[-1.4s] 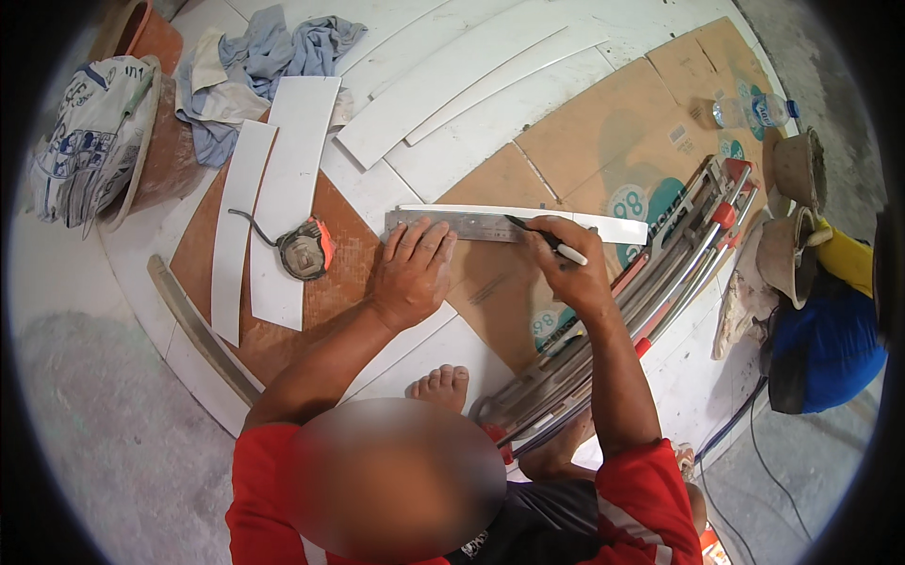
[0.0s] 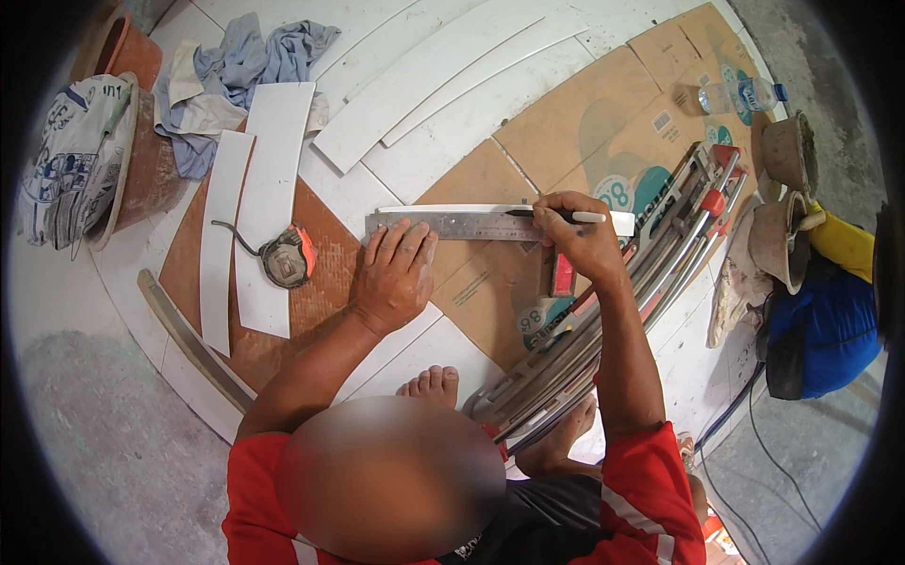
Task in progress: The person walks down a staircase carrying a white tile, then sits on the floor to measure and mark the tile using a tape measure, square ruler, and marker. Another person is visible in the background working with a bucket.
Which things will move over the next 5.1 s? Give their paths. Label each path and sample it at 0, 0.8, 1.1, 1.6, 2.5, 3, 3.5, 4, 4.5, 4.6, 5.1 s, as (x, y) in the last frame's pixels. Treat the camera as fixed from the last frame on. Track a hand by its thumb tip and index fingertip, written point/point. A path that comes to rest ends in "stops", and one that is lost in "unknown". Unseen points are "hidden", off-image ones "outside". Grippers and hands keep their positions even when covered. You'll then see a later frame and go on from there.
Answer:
steel square ruler with red handle: (474, 226) (475, 226) (476, 226) (486, 228) (509, 273) (497, 287) (527, 301) stops
black marker with white cap: (556, 215) (556, 213) (587, 218) (618, 243) (572, 265) (568, 270) (511, 314) (503, 310) (508, 312) (539, 286) (536, 271)
long white tile strip with marked lines: (501, 209) (501, 209) (501, 209) (501, 209) (501, 209) (514, 210) (514, 191) stops
left hand: (425, 269)/(430, 235) (426, 269)/(430, 236) (426, 269)/(430, 236) (425, 268)/(431, 236) (449, 284)/(454, 255) (442, 233)/(442, 193) (504, 293)/(515, 266) (482, 295)/(483, 285) (447, 273)/(445, 293) (440, 259)/(448, 284) (454, 270)/(464, 286)
right hand: (540, 212)/(537, 211) (541, 212)/(538, 212) (572, 216)/(569, 217) (600, 233)/(611, 223) (557, 281)/(573, 251) (556, 280)/(569, 256) (492, 324)/(510, 325) (498, 320)/(494, 304) (507, 314)/(513, 310) (537, 294)/(540, 296) (590, 262)/(576, 265)

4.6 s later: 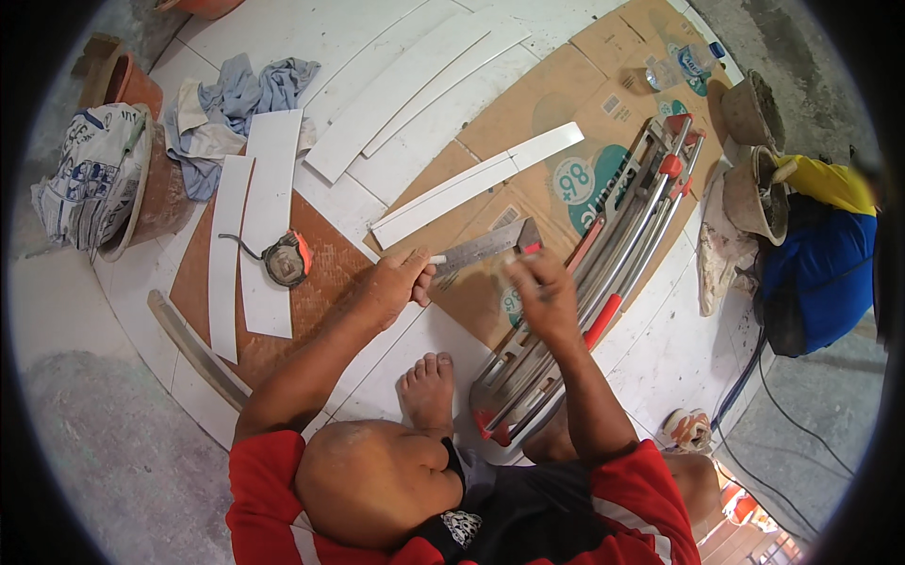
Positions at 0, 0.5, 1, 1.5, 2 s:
steel square ruler with red handle: (478, 249) (478, 249) (478, 249) (478, 249) (503, 247)
black marker with white cap: (513, 260) (509, 246) (488, 259) (409, 206) (415, 184)
long white tile strip with marked lines: (477, 182) (477, 182) (477, 182) (477, 182) (506, 165)
left hand: (423, 248)/(434, 272) (436, 256)/(448, 271) (442, 269)/(439, 266) (394, 226)/(379, 199) (418, 227)/(411, 191)
right hand: (511, 266)/(516, 270) (554, 229)/(543, 235) (530, 243)/(520, 249) (531, 254)/(530, 242) (529, 268)/(532, 249)

